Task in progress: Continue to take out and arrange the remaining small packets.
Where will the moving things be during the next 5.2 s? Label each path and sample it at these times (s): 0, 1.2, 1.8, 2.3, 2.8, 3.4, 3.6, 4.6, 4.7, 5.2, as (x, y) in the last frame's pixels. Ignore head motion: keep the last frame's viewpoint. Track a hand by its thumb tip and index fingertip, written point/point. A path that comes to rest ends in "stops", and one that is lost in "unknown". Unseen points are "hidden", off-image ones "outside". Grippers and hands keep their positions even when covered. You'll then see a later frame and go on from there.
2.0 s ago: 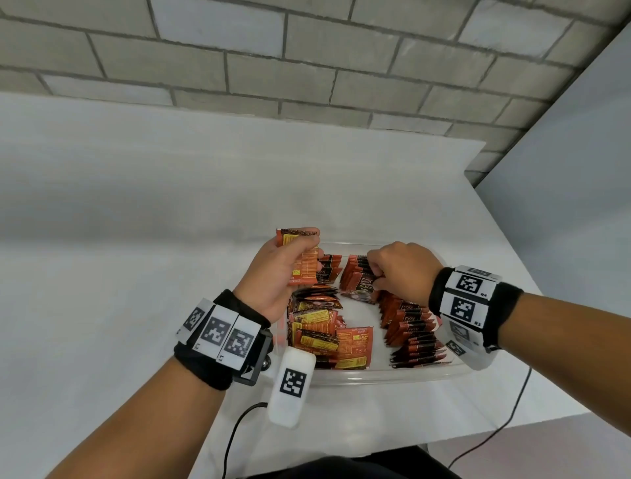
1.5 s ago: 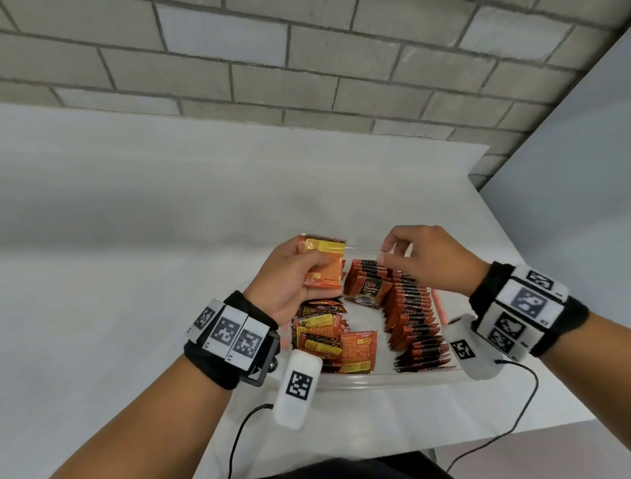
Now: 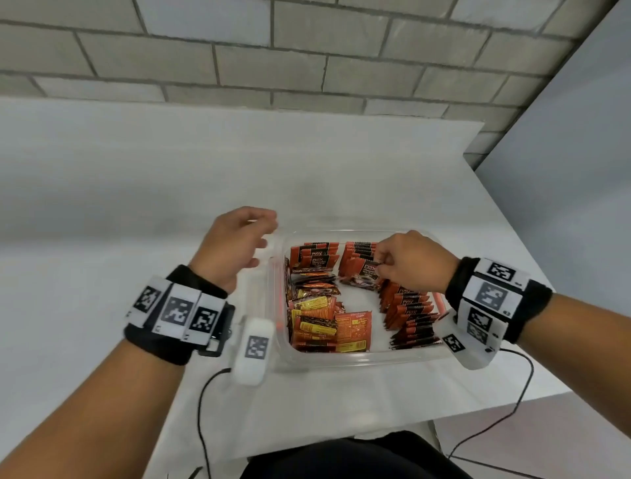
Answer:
orange coffee packet: (353, 331) (353, 331) (352, 334) (320, 309) hidden hidden hidden hidden hidden hidden
stack of orange coffee packets: (314, 320) (314, 320) (314, 320) (314, 320) (302, 326) (300, 325) (300, 323) (329, 261) (334, 250) (368, 234)
left hand: (274, 216)/(279, 211) (269, 278)/(275, 251) (271, 275)/(276, 250) (269, 276)/(276, 251) (270, 276)/(275, 251) (270, 276)/(275, 252) (269, 276)/(275, 252) (281, 213)/(284, 214) (302, 208)/(305, 205) (373, 232)/(384, 223)
right hand: (376, 267)/(375, 266) (372, 271)/(373, 263) (356, 324)/(344, 310) (316, 300)/(314, 298) (308, 348)/(297, 309) (311, 336)/(303, 308) (312, 339)/(302, 312) (332, 272)/(319, 243) (338, 260)/(322, 228) (358, 242)/(337, 198)

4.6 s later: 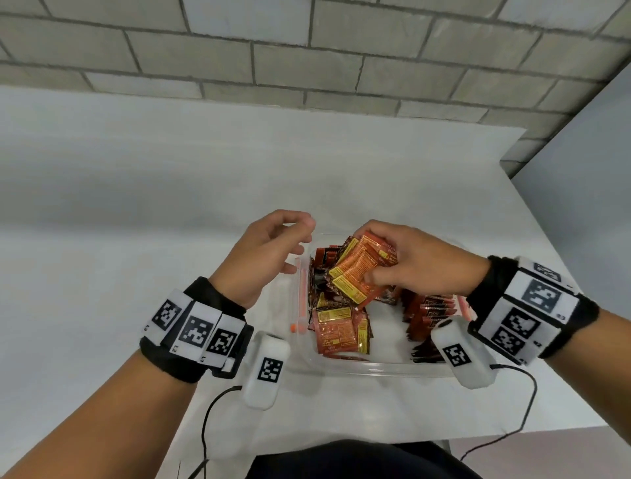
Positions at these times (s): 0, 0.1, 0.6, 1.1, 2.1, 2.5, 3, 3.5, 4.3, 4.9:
stack of orange coffee packets: (360, 268) (368, 257) (412, 242) (422, 229) (421, 241) (423, 233) (426, 228) (433, 230) (449, 207) (420, 229)
left hand: (312, 215)/(314, 215) (334, 211)/(336, 208) (405, 240)/(415, 231) (396, 228)/(412, 216) (377, 241)/(388, 225) (372, 222)/(388, 219) (371, 212)/(390, 212) (402, 213)/(400, 223) (403, 198)/(404, 215) (398, 221)/(413, 209)
right hand: (359, 277)/(347, 247) (366, 266)/(351, 232) (388, 249)/(370, 203) (414, 234)/(409, 218) (432, 234)/(423, 217) (429, 236)/(422, 220) (431, 235)/(421, 219) (429, 230)/(420, 215) (437, 216)/(418, 201) (384, 257)/(409, 164)

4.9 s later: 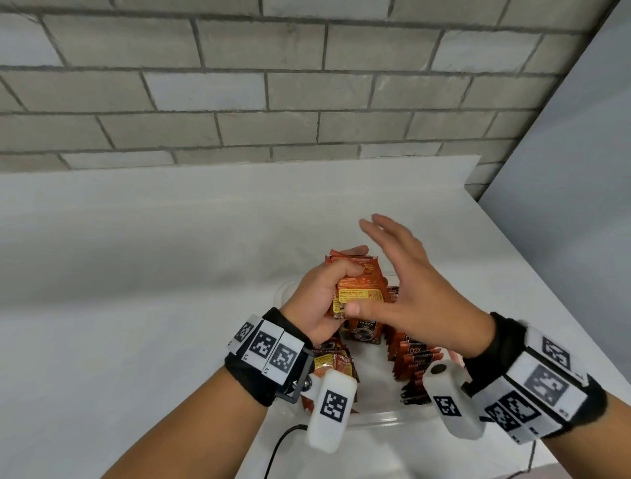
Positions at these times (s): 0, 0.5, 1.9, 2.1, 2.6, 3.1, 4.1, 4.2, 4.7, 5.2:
stack of orange coffee packets: (357, 286) (354, 285) (332, 286) (331, 282) (316, 267) (305, 259) (273, 270) (275, 271) (278, 274) (292, 280)
orange coffee packet: hidden hidden (365, 275) (380, 273) (348, 277) (346, 267) (363, 332) (362, 331) (359, 327) (362, 324)
left hand: (360, 265)/(374, 251) (350, 243)/(380, 251) (353, 269)/(363, 258) (335, 254)/(356, 256) (343, 281)/(347, 253) (334, 271)/(334, 249) (288, 259)/(290, 257) (290, 260)/(292, 256) (293, 263)/(294, 260) (299, 269)/(309, 265)
right hand: (343, 307)/(357, 214) (337, 328)/(340, 226) (371, 268)/(372, 249) (364, 274)/(371, 272) (359, 289)/(366, 278) (363, 266)/(360, 255) (375, 324)/(372, 327) (378, 322)/(375, 325) (373, 311)/(371, 313) (364, 314)/(366, 299)

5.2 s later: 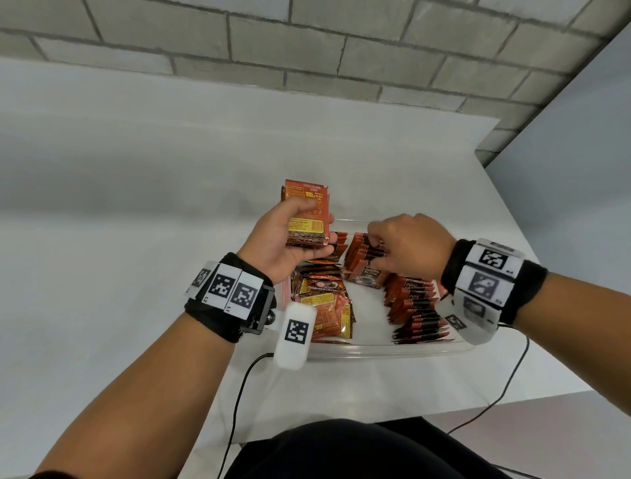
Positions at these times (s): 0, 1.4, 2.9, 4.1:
stack of orange coffee packets: (307, 213) (328, 198) (304, 208) (333, 220)
orange coffee packet: hidden (363, 211) (367, 273) (374, 273)
left hand: (316, 203)/(326, 200) (360, 206)/(360, 175) (319, 193)/(323, 186) (341, 176)/(356, 199)
right hand: (371, 258)/(375, 244) (378, 207)/(366, 179) (382, 263)/(380, 269) (391, 211)/(404, 209)

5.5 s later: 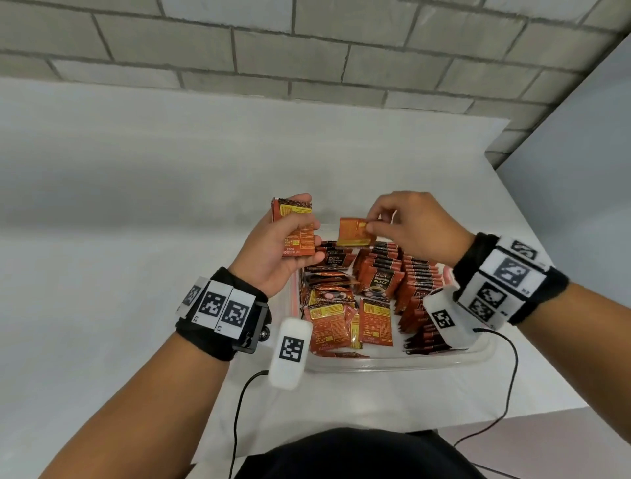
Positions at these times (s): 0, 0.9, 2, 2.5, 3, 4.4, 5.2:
stack of orange coffee packets: (295, 227) (292, 236) (287, 237) (286, 237) (286, 237) (336, 219) (301, 226)
orange coffee packet: (376, 322) (371, 326) (366, 277) (367, 279) (378, 285) (387, 287) hidden
orange coffee packet: (356, 232) (314, 228) (309, 228) (310, 229) (310, 230) (373, 221) (378, 291)
left hand: (316, 215)/(316, 197) (319, 236)/(318, 219) (315, 235)/(314, 219) (315, 236)/(314, 219) (317, 238)/(315, 221) (377, 244)/(375, 200) (319, 210)/(322, 193)
right hand: (366, 224)/(369, 224) (371, 329)/(381, 313) (387, 271)/(390, 280) (387, 264)/(385, 271) (380, 267)/(390, 257) (390, 227)/(395, 221) (391, 290)/(387, 286)

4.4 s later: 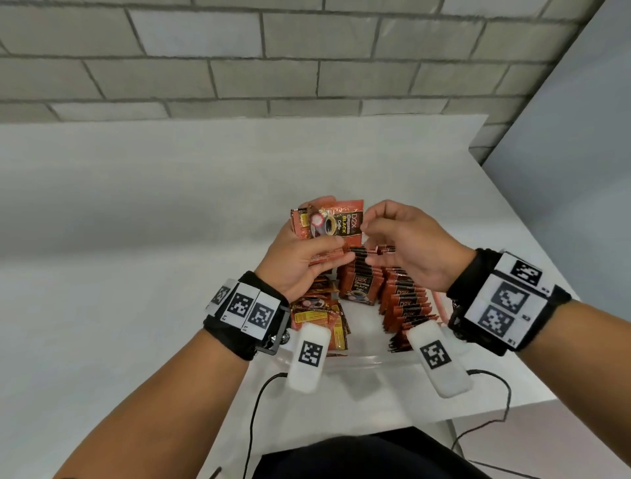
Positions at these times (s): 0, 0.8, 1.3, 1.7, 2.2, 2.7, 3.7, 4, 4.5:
stack of orange coffee packets: (306, 223) (274, 233) (264, 233) (266, 234) (270, 233) (301, 234) (304, 229) (282, 227) (272, 231)
orange coffee packet: (337, 222) (357, 289) (352, 286) (352, 286) (353, 288) (356, 289) (356, 289) hidden hidden
orange coffee packet: hidden hidden hidden hidden hidden (326, 235) (357, 250) (364, 292) (358, 291)
left hand: (346, 244)/(341, 203) (290, 217)/(291, 201) (278, 219)/(278, 201) (281, 218)/(282, 203) (283, 217)/(287, 204) (325, 229)/(332, 213) (325, 215)/(326, 211) (297, 210)/(301, 209) (286, 214)/(290, 213)
right hand: (358, 226)/(361, 221) (372, 288)/(367, 284) (374, 277)/(371, 280) (372, 277)/(370, 276) (361, 283)/(372, 268) (330, 227)/(328, 201) (366, 242)/(362, 233) (373, 284)/(370, 280) (375, 287)/(376, 286)

